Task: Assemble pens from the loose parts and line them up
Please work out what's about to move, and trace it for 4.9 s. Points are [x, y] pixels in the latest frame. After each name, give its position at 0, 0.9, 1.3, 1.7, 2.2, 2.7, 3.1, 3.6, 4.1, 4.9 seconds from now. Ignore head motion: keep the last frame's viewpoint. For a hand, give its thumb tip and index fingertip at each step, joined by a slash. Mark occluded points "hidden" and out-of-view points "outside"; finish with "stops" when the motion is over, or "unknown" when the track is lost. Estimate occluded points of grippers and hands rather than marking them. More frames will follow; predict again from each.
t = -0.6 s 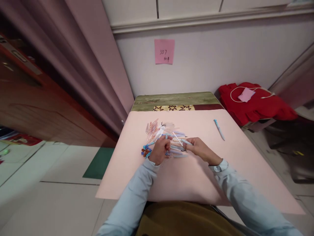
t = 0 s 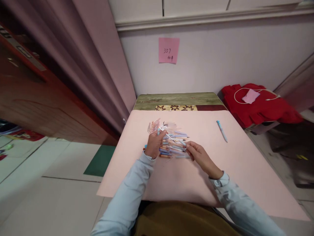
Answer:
pale blue pen barrel: [186, 144] [185, 150] [192, 141] [192, 144] [188, 145] [186, 148] [183, 148] stops
white pen refill: [170, 136] [175, 141] [180, 138] [180, 141] [176, 142] hidden hidden hidden hidden hidden
left hand: [168, 130]/[164, 135] [176, 136]/[171, 141] [171, 139]/[171, 142] [174, 143]/[172, 145] [170, 138]/[170, 140] [168, 139]/[169, 140] [171, 140]/[170, 140] stops
right hand: [185, 144]/[186, 151] [182, 147]/[181, 152] [191, 142]/[191, 141] [189, 145]/[189, 143] [185, 147]/[186, 144] [183, 148]/[183, 145] [181, 148]/[181, 147] [179, 149]/[180, 143] [183, 146]/[183, 154] [181, 151]/[184, 150]

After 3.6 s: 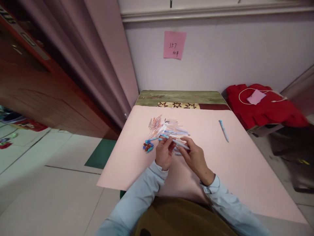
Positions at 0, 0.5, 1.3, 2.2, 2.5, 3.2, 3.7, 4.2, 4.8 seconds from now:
turquoise pen upper section: [170, 138] [170, 138] [169, 137] [170, 136] [172, 139] [177, 140] [179, 140] [180, 138] [180, 141]
left hand: [172, 136]/[171, 138] [173, 135]/[172, 137] [174, 136]/[173, 137] [175, 137]/[174, 138] [174, 139]/[173, 140] [167, 142]/[164, 139] [149, 141]/[145, 129] [170, 157]/[179, 145] [160, 147]/[160, 140]
right hand: [179, 146]/[181, 140] [184, 143]/[183, 151] [181, 147]/[184, 148] [181, 149]/[184, 151] [183, 151]/[185, 154] [184, 150]/[183, 152] [184, 151]/[181, 152] [184, 151]/[182, 151] [186, 153]/[184, 156]

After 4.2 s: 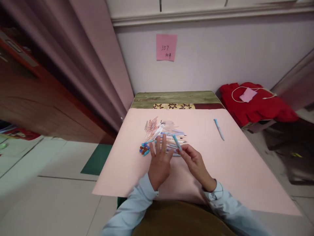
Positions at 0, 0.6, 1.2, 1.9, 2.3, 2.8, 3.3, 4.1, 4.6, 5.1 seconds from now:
pale blue pen barrel: [181, 149] [181, 151] [179, 151] [173, 148] [175, 150] [177, 152] [179, 159] [224, 134] [221, 133] [221, 133]
turquoise pen upper section: [176, 140] [176, 143] [174, 143] [167, 139] [168, 142] [171, 144] [175, 152] [221, 126] [217, 124] [217, 124]
small turquoise pen cap: hidden hidden hidden [161, 133] [162, 134] [167, 138] [171, 144] [219, 122] [216, 119] [215, 119]
left hand: [167, 159]/[175, 146] [157, 149]/[157, 142] [144, 145]/[145, 143] [161, 134]/[161, 131] [162, 134]/[162, 130] [168, 138]/[166, 134] [172, 143]/[170, 140] [166, 155]/[160, 146] [165, 156]/[162, 147] [165, 156]/[163, 148]
right hand: [180, 152]/[178, 153] [182, 154]/[181, 157] [180, 154]/[180, 157] [175, 150]/[174, 153] [176, 152]/[176, 154] [179, 155]/[178, 157] [179, 164]/[180, 162] [224, 138]/[224, 137] [222, 129]/[223, 131] [223, 128]/[224, 131]

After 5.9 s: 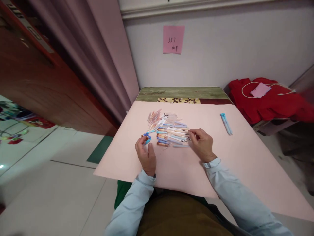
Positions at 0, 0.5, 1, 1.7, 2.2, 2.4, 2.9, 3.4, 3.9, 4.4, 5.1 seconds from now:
left hand: [149, 143]/[147, 138] [143, 140]/[143, 140] [146, 140]/[147, 140] [146, 140]/[147, 140] [146, 140]/[148, 140] [147, 140]/[148, 141] [152, 141]/[152, 142] [154, 143]/[155, 142] [147, 141]/[147, 137] [156, 133]/[159, 132] [154, 131]/[155, 129]
right hand: [191, 133]/[188, 133] [191, 131]/[190, 131] [191, 133]/[189, 134] [188, 135]/[187, 136] [184, 138]/[184, 138] [188, 135]/[189, 135] [189, 135]/[186, 132] [186, 138]/[184, 136] [184, 139]/[183, 137] [184, 138]/[183, 138] [186, 136]/[185, 136]

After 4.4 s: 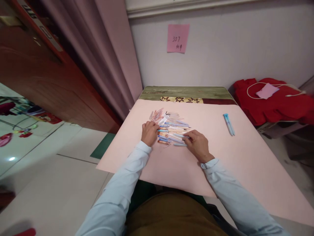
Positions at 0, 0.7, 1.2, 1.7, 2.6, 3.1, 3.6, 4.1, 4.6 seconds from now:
turquoise pen tube: hidden hidden hidden hidden hidden [156, 132] [158, 134] [163, 134] [165, 133]
left hand: [158, 130]/[161, 130] [156, 128]/[157, 127] [172, 141]/[175, 140] [183, 150]/[184, 149] [159, 133]/[159, 129] [160, 132]/[160, 133] [163, 133]/[163, 134] stops
right hand: [185, 137]/[184, 136] [188, 135]/[186, 134] [178, 140]/[174, 137] [190, 132]/[186, 129] [179, 143]/[181, 141] [180, 139]/[180, 138] [171, 142]/[172, 143] [180, 135]/[178, 132] [176, 131]/[178, 129]

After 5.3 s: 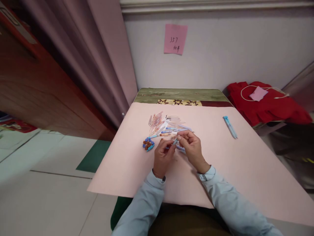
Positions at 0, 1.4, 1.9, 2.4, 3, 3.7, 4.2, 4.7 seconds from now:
turquoise pen tube: [174, 142] [161, 141] [160, 141] [160, 141] [160, 139] [164, 141] [165, 142] [156, 139]
thin clear pen refill: [177, 135] [174, 133] hidden hidden [169, 136] [174, 143] [176, 143] [177, 132]
left hand: [176, 146]/[175, 144] [160, 138]/[163, 140] [157, 139]/[160, 140] [156, 137]/[159, 140] [163, 138]/[164, 139] [166, 140]/[166, 142] [167, 141]/[168, 144] [155, 137]/[158, 139]
right hand: [178, 137]/[179, 136] [182, 136]/[180, 136] [174, 138]/[172, 139] [172, 139]/[173, 141] [175, 139]/[175, 139] [171, 144]/[171, 143] [169, 146]/[175, 142] [184, 131]/[182, 134]

